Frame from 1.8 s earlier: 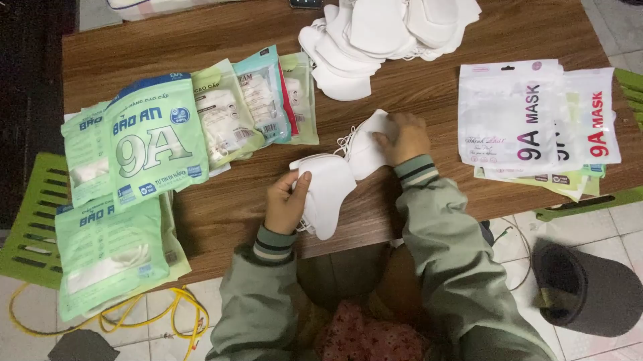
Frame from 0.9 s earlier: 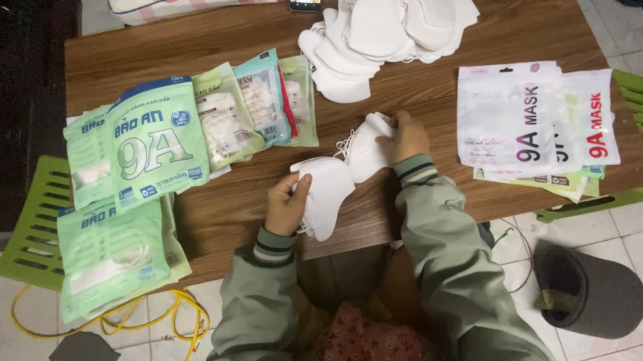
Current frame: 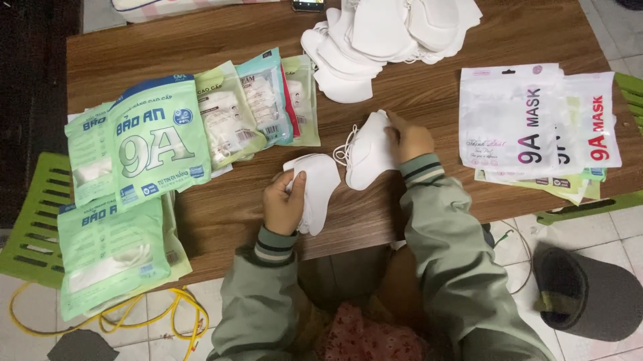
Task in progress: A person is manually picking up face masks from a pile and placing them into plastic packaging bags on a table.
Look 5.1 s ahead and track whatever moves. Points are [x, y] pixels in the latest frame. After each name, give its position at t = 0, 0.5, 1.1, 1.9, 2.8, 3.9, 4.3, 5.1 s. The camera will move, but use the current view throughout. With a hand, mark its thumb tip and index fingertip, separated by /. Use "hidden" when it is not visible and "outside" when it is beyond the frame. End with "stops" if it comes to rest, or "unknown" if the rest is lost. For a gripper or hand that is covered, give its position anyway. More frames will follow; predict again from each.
white folded face mask: [370, 150] [369, 151] [355, 201] [338, 205] [327, 195] hidden hidden hidden
white folded face mask: hidden hidden [381, 139] [381, 139] [381, 139] [337, 188] [333, 192] [328, 191]
left hand: [299, 173]/[305, 170] [299, 173]/[305, 169] [302, 174]/[308, 171] [315, 177]/[321, 177] [306, 173]/[314, 172] [306, 172]/[315, 172] [305, 171]/[315, 173] [306, 172]/[309, 166]
right hand: [389, 128]/[389, 115] [389, 124]/[392, 120] [346, 161]/[346, 156] [330, 170]/[330, 167] [382, 144]/[395, 133] [337, 171]/[334, 155] [333, 178]/[334, 165] [382, 133]/[411, 117]

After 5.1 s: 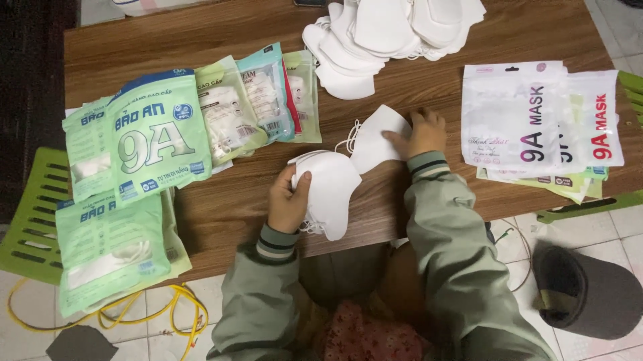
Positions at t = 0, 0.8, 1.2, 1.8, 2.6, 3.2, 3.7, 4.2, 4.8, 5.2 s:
stack of white folded face masks: [327, 191] [332, 190] [329, 191] [322, 185] [322, 193] [326, 190] [324, 189] [314, 187] [325, 190] [321, 183]
white folded face mask: [378, 138] [377, 138] [379, 138] [386, 132] [345, 202] [331, 195] [328, 193] hidden hidden hidden
white folded face mask: hidden hidden hidden hidden [390, 134] [383, 138] [384, 127] [343, 184] [335, 197] [322, 189]
left hand: [306, 170]/[310, 164] [317, 185]/[315, 165] [313, 184]/[318, 169] [309, 180]/[313, 167] [324, 176]/[323, 174] [310, 173]/[313, 173] [308, 173]/[311, 171] [304, 166]/[309, 167] [310, 170]/[314, 169] [306, 172]/[310, 168]
right hand: [383, 130]/[412, 114] [389, 137]/[396, 126] [387, 137]/[406, 115] [400, 115]/[406, 108] [334, 172]/[334, 168] [394, 137]/[417, 121] [398, 122]/[403, 114] [341, 169]/[348, 165] [330, 178]/[334, 175] [353, 145]/[354, 141]

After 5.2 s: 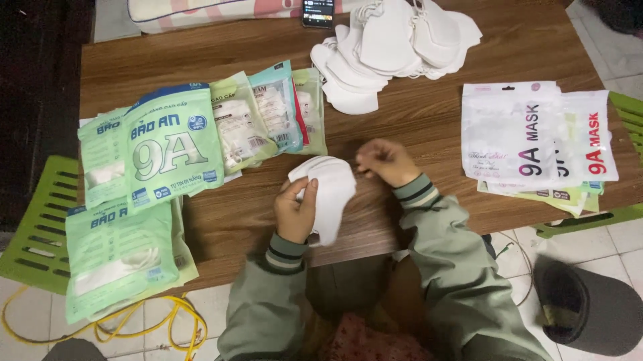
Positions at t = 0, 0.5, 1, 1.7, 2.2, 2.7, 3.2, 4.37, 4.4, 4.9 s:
stack of white folded face masks: [327, 194] [329, 197] [328, 194] [327, 193] [325, 191] [324, 195] [324, 195] [321, 194] [321, 194] [315, 200]
bunch of white face masks with ear loops: hidden hidden [384, 35] [378, 19] [383, 143] [379, 157] stops
white folded face mask: hidden hidden hidden hidden hidden hidden hidden [393, 149] [393, 150] [347, 200]
right hand: [358, 157]/[358, 154] [375, 139]/[380, 138] [400, 86]/[394, 49] [407, 44]/[405, 30] [400, 119]/[404, 104] [380, 142]/[399, 121] [384, 143]/[400, 124] [397, 129]/[406, 120] [397, 129]/[406, 121] [342, 170]/[344, 165]

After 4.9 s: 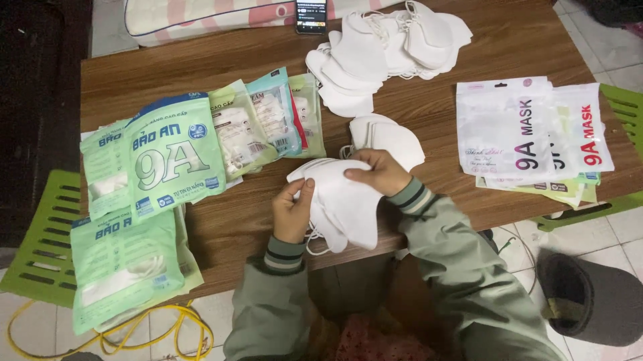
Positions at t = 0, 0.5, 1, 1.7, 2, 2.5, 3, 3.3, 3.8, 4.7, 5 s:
stack of white folded face masks: [318, 202] [324, 203] [328, 198] [333, 199] [331, 198] [332, 199] [332, 199] [332, 199] [331, 200] [328, 200] [329, 206]
white folded face mask: [349, 201] [341, 207] [334, 198] [338, 201] [336, 199] [337, 200] [336, 200] [337, 200] [337, 201] [331, 198] hidden
white folded face mask: hidden hidden hidden hidden hidden hidden hidden hidden [398, 136] [377, 199] [346, 213]
right hand: [343, 171]/[345, 166] [333, 180]/[335, 175] [360, 162]/[368, 156] [390, 130]/[416, 103] [389, 130]/[420, 105] [389, 130]/[420, 106] [391, 131]/[418, 106] [390, 132]/[419, 107] [389, 133]/[414, 114] [366, 191]/[366, 163] [331, 192]/[336, 181]

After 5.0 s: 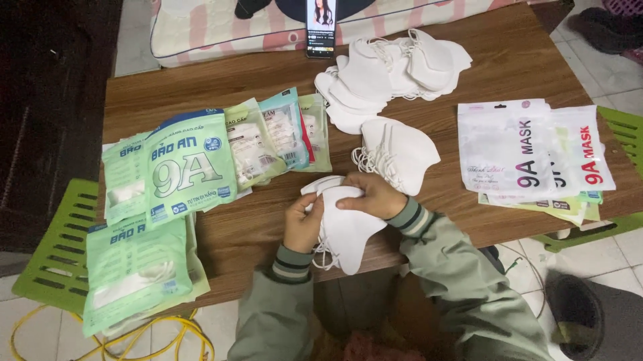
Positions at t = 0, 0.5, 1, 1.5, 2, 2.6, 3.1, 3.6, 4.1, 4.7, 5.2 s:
stack of white folded face masks: [334, 218] [335, 218] [319, 213] [343, 220] [342, 205] [342, 204] [337, 213] [337, 212] [323, 207] [321, 211] [318, 214]
left hand: [322, 197]/[326, 196] [325, 199]/[329, 199] [299, 201]/[284, 182] [315, 193]/[317, 187] [306, 189]/[315, 179] [324, 182]/[327, 183] [321, 167]/[336, 178] [338, 196]/[316, 178] [311, 176]/[310, 178] [294, 174]/[310, 182] [301, 173]/[319, 181]
right hand: [336, 204]/[341, 194] [337, 197]/[342, 191] [351, 206]/[332, 188] [352, 223]/[345, 205] [346, 220]/[341, 197] [344, 209]/[339, 196] [344, 234]/[342, 219] [341, 209]/[338, 190] [336, 212]/[338, 183] [345, 220]/[333, 186] [344, 227]/[330, 187]

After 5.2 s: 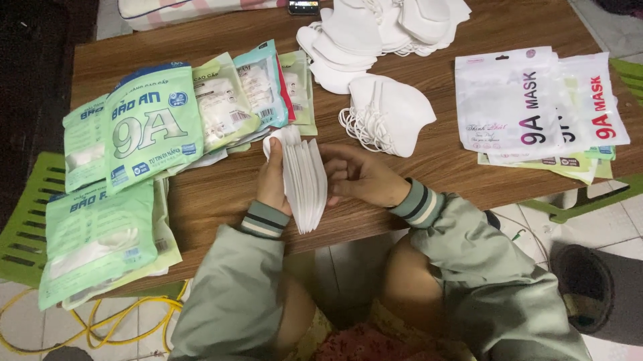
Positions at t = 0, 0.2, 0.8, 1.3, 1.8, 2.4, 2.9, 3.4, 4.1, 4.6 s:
right hand: [328, 191]/[312, 148] [330, 194]/[314, 148] [329, 192]/[314, 145] [331, 166]/[321, 125] [325, 183]/[320, 167] [328, 180]/[321, 157] [333, 166]/[319, 147] [327, 180]/[321, 156] stops

